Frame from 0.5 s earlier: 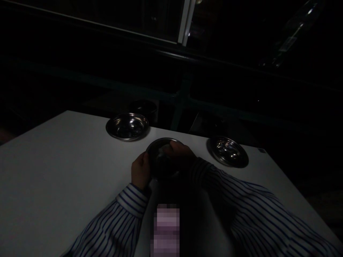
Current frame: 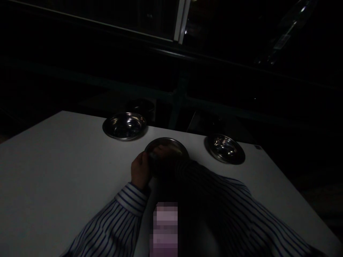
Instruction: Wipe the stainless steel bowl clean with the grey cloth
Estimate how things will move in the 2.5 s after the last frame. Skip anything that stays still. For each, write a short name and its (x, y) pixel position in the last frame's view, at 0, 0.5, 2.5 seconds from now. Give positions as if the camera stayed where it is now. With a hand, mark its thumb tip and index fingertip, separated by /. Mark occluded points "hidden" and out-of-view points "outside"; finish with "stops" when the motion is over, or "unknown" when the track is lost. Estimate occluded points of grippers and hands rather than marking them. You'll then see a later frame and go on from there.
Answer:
left hand: (146, 153)/(151, 153) (149, 153)/(153, 154) (142, 153)/(142, 149)

